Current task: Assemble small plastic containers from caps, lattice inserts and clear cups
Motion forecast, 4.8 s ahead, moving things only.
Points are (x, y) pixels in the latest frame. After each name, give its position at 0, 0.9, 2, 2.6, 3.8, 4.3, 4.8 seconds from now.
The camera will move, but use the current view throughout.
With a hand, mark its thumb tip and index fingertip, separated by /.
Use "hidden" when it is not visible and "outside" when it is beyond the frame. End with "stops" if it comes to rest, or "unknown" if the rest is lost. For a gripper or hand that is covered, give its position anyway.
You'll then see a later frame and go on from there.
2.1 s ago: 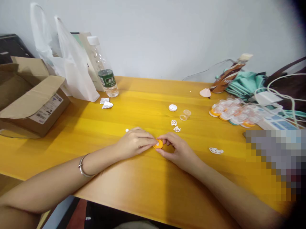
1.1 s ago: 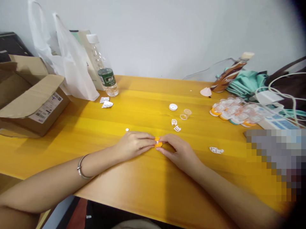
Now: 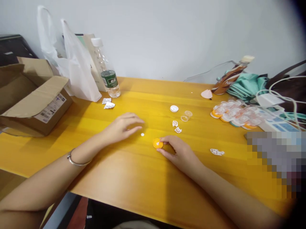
small white gear: (142, 135) hidden hidden (132, 132) (153, 148) (154, 149) (155, 147)
left hand: (141, 129)/(146, 124) (145, 134)/(144, 134) (138, 130)/(141, 129) (131, 133)/(132, 134) (152, 147)/(152, 150) (152, 150)/(155, 149) (156, 151)/(157, 142)
right hand: (160, 148)/(160, 143) (160, 152)/(157, 141) (158, 155)/(158, 141) (160, 155)/(158, 139) (159, 154)/(157, 142) (161, 152)/(156, 142) (161, 150)/(162, 137)

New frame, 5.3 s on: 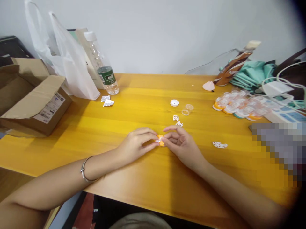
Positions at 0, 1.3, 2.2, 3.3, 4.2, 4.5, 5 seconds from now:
orange round cap: (161, 141) (161, 133) (163, 133) (161, 134) (161, 139) stops
white round cap: (175, 102) (175, 102) (173, 100) (156, 132) (158, 139) (157, 141) (156, 137)
left hand: (158, 144)/(160, 141) (156, 140)/(159, 138) (174, 101)/(176, 100) (153, 137)/(159, 126) (157, 143)/(160, 134) (156, 145)/(160, 137) (158, 143)/(157, 136)
right hand: (162, 139)/(164, 133) (163, 140)/(164, 129) (166, 139)/(164, 128) (161, 140)/(159, 130) (161, 142)/(162, 132) (161, 143)/(162, 133) (158, 144)/(158, 135)

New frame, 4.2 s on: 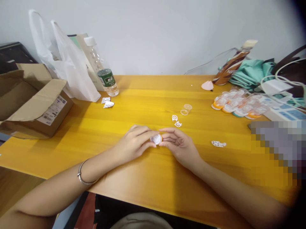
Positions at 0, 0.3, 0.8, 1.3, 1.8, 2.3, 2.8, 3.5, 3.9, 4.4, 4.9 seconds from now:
orange round cap: (160, 139) (159, 140) (159, 138) (158, 138) (158, 136) (157, 141) (159, 142) (159, 136) (157, 139) (157, 145) (156, 147)
small white gear: hidden hidden hidden hidden (158, 139) (158, 144) (159, 142) (160, 139) (158, 142) (157, 148) (158, 149)
white round cap: (156, 139) (155, 140) (154, 137) (152, 136) (143, 134) stops
left hand: (155, 143)/(159, 134) (155, 145)/(159, 137) (157, 143)/(156, 136) (156, 139)/(156, 134) (147, 140)/(149, 129) (154, 142)/(158, 140) (154, 142)/(159, 141) (148, 138)/(152, 126) (152, 140)/(156, 136) (151, 147)/(153, 145) (151, 146)/(154, 146)
right hand: (160, 142)/(161, 132) (159, 143)/(160, 133) (157, 143)/(157, 135) (157, 145)/(157, 136) (159, 142)/(158, 132) (157, 147)/(154, 137) (157, 143)/(155, 136) (159, 143)/(158, 131) (157, 146)/(155, 135) (157, 152)/(152, 141) (158, 154)/(152, 142)

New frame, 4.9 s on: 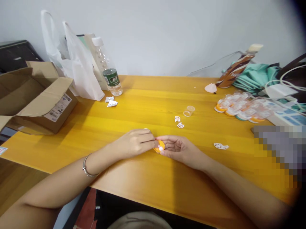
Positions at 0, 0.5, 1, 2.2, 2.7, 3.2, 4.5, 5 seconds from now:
orange round cap: (159, 146) (160, 142) (158, 146) (162, 137) (163, 136) (163, 139) (162, 143) hidden
small white gear: (161, 148) (161, 145) (159, 148) (162, 139) (163, 139) hidden hidden hidden
small white gear: (159, 139) (159, 140) (157, 143) (161, 135) (163, 134) hidden hidden hidden
white round cap: (146, 130) (146, 130) (146, 130) (153, 131) (157, 135) (158, 139) (158, 143) (157, 141)
left hand: (154, 146)/(157, 145) (157, 139)/(157, 137) (153, 143)/(155, 143) (152, 136)/(156, 129) (156, 141)/(159, 128) (158, 146)/(162, 135) (160, 149)/(160, 142) (159, 150)/(162, 140)
right hand: (161, 153)/(155, 142) (162, 148)/(157, 137) (159, 152)/(154, 141) (161, 143)/(161, 132) (161, 143)/(162, 133) (161, 144)/(161, 134) (160, 148)/(157, 142) (161, 146)/(163, 136)

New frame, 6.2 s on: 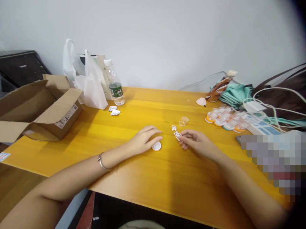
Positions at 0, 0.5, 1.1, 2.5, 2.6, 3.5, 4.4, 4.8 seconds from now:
long white lattice insert: (178, 135) (168, 138) (165, 131) (161, 136) (161, 136) (161, 136) (168, 127) (186, 119)
small white lattice insert: (174, 128) (162, 129) (149, 129) (159, 137) (159, 137) (160, 136) hidden hidden
left hand: (161, 138)/(163, 133) (174, 126)/(176, 127) (150, 127)/(152, 127) (161, 140)/(164, 137) (161, 141)/(164, 137) (161, 138)/(160, 137) (159, 137)/(161, 127) (178, 138)/(178, 130)
right hand: (178, 137)/(179, 139) (169, 140)/(169, 140) (167, 133)/(166, 136) (164, 137)/(163, 140) (164, 137)/(163, 140) (162, 137)/(163, 141) (172, 130)/(171, 130) (189, 124)/(193, 121)

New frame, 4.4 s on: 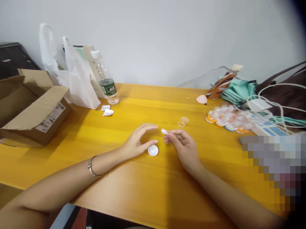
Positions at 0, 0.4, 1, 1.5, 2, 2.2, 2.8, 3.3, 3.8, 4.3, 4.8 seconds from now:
white round cap: (153, 150) (153, 150) (153, 150) (153, 150) (153, 150) (153, 150) (153, 150) (153, 150) (153, 150) (153, 150) (161, 140)
long white lattice insert: (165, 132) (185, 122) (174, 127) (165, 136) (165, 138) (165, 138) (165, 138) (163, 139) (164, 141) (156, 132) (160, 137)
small white lattice insert: (175, 134) (175, 134) (159, 133) (161, 137) (163, 139) (163, 138) hidden hidden hidden hidden hidden
left hand: (155, 141)/(158, 130) (176, 141)/(177, 133) (159, 135)/(160, 133) (157, 138)/(162, 131) (157, 140)/(165, 135) (159, 141)/(166, 136) (164, 141)/(165, 132) (163, 140)/(163, 138) (162, 144)/(165, 138) (156, 132)/(156, 129) (161, 138)/(163, 136)
right hand: (170, 134)/(169, 133) (189, 127)/(193, 123) (176, 133)/(179, 131) (167, 140)/(170, 133) (166, 142)/(168, 133) (166, 142)/(169, 133) (168, 145)/(169, 138) (166, 145)/(169, 140) (168, 145)/(166, 142) (153, 156)/(154, 146) (160, 144)/(161, 137)

